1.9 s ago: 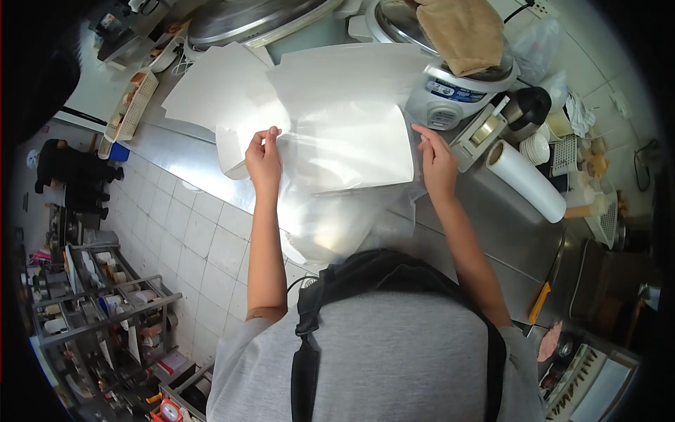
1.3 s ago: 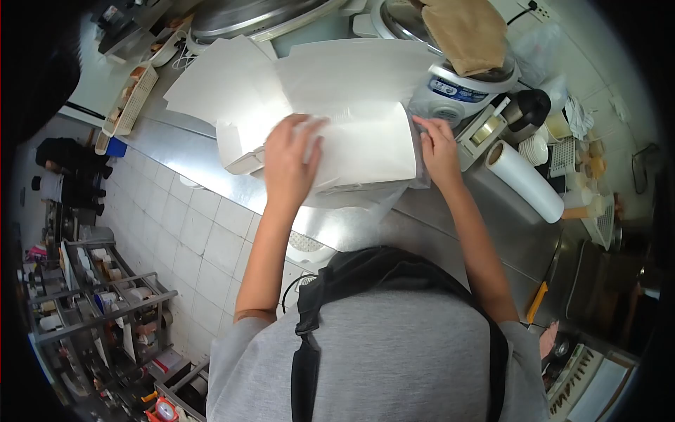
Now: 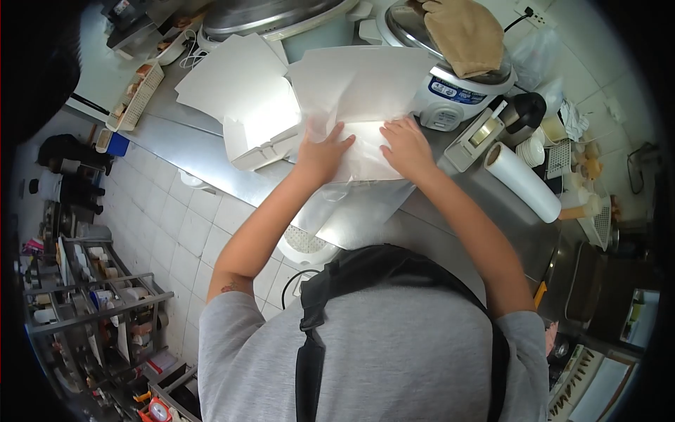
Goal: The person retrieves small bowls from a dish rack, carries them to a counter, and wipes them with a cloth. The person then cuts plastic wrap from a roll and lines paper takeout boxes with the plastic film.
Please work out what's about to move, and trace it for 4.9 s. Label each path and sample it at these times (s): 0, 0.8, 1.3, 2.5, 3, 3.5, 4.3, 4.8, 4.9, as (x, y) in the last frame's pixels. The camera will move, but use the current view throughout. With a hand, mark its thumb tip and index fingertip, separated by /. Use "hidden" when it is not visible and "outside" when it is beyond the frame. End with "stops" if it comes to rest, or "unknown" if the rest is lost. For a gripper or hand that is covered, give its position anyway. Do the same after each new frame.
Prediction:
clear plastic film sheet: (355, 172) (362, 170) (359, 177) (359, 167) (355, 147) (362, 146) (358, 146) (352, 145) (352, 145)
left hand: (338, 154)/(352, 139) (305, 170)/(324, 119) (375, 167)/(378, 139) (313, 188)/(318, 174) (277, 153)/(295, 163) (298, 148)/(291, 151) (353, 167)/(334, 140) (275, 139)/(274, 131) (273, 140)/(272, 137)
right hand: (384, 149)/(380, 127) (422, 160)/(411, 158) (399, 144)/(383, 141) (429, 163)/(418, 161) (427, 137)/(416, 141) (428, 142)/(426, 141) (372, 172)/(381, 133) (403, 153)/(405, 129) (406, 156)/(407, 134)

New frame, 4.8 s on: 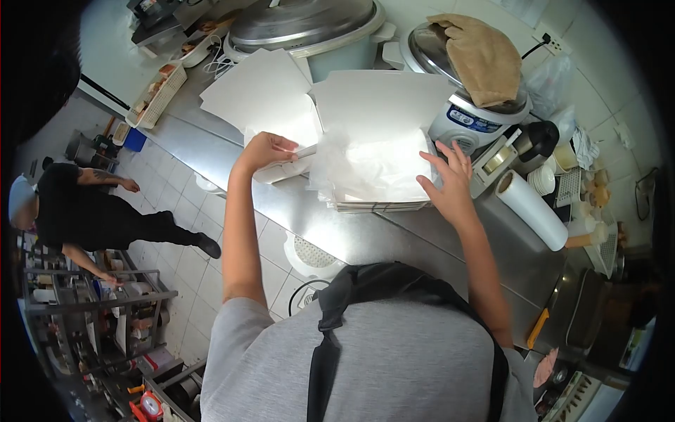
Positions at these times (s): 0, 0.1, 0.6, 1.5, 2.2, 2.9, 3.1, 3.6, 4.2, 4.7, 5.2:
white paper takeout box: (269, 108) (270, 107) (270, 108) (206, 101) (375, 134) stops
piece of clear adhesive tape: hidden hidden hidden hidden hidden hidden (484, 170) (462, 184) (444, 196) (424, 198) (417, 192)
left hand: (295, 156)/(295, 147) (293, 156)/(292, 152) (294, 153)/(293, 152) (292, 157)/(296, 147) (384, 196)/(385, 192) (387, 199)/(382, 195) (387, 199)/(382, 194) (390, 200)/(385, 193) (420, 194)/(422, 173) (420, 196)/(424, 187) (408, 191)/(415, 180)
right hand: (419, 179)/(422, 156) (421, 182)/(424, 162) (430, 190)/(431, 175) (415, 187)/(430, 143) (484, 188)/(487, 188) (487, 170)/(485, 169) (486, 175)/(482, 172) (473, 177)/(463, 178) (471, 191)/(451, 182) (432, 195)/(421, 181) (426, 198)/(418, 191)

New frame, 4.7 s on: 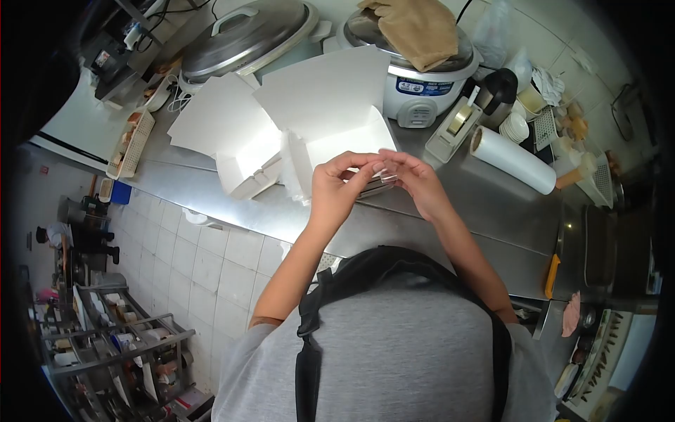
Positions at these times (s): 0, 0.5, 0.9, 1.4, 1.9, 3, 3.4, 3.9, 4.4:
piece of clear adhesive tape: (385, 169) (376, 164) (380, 165) (359, 164) (345, 151) hidden hidden hidden hidden
left hand: (378, 165)/(380, 157) (366, 165)/(371, 154) (351, 181)/(374, 162) (343, 179)/(356, 163) (288, 173)/(252, 147) (479, 169)/(469, 161) (478, 154)/(474, 158) (484, 169)/(485, 172) (479, 167)/(479, 170)
right hand: (394, 164)/(381, 155) (387, 168)/(380, 165) (384, 166)/(388, 180) (366, 167)/(369, 158) (345, 153)/(347, 150) (550, 185)/(551, 184) (553, 168)/(542, 171) (541, 187)/(552, 170) (543, 199)/(546, 197)

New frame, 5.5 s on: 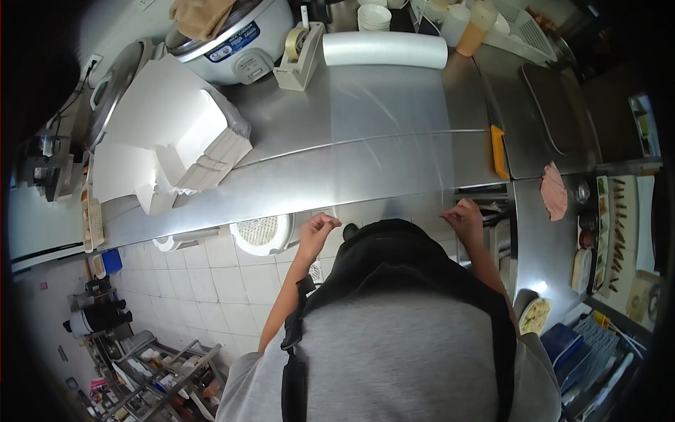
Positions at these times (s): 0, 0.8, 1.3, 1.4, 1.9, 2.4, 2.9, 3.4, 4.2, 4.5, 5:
long knife with orange handle: (495, 122) (495, 122) (495, 122) (494, 122) (523, 104) (411, 75) (402, 67) (405, 63) (509, 89) (516, 112) (477, 108)
clear plastic film sheet: (389, 139) (388, 135) (393, 119) (393, 119) (386, 115) (383, 122) (384, 117) (386, 117) (389, 122) (396, 123) (403, 127)
left hand: (332, 220)/(333, 223) (335, 206)/(340, 205) (314, 143)/(313, 153) (322, 116)/(314, 122) (334, 99)/(328, 102) (341, 108)/(336, 88) (340, 108)/(329, 78) (339, 111)/(328, 78) (340, 108)/(330, 79) (358, 125)/(362, 104) (389, 114)/(370, 95)
right hand: (444, 215)/(449, 213) (436, 188)/(440, 183) (496, 142)/(502, 132) (493, 139)/(503, 120) (514, 113)/(514, 114) (428, 78)/(431, 73) (414, 65)/(417, 61) (423, 65)/(423, 61) (521, 95)/(522, 89) (521, 123)/(521, 111) (475, 98)/(473, 81)

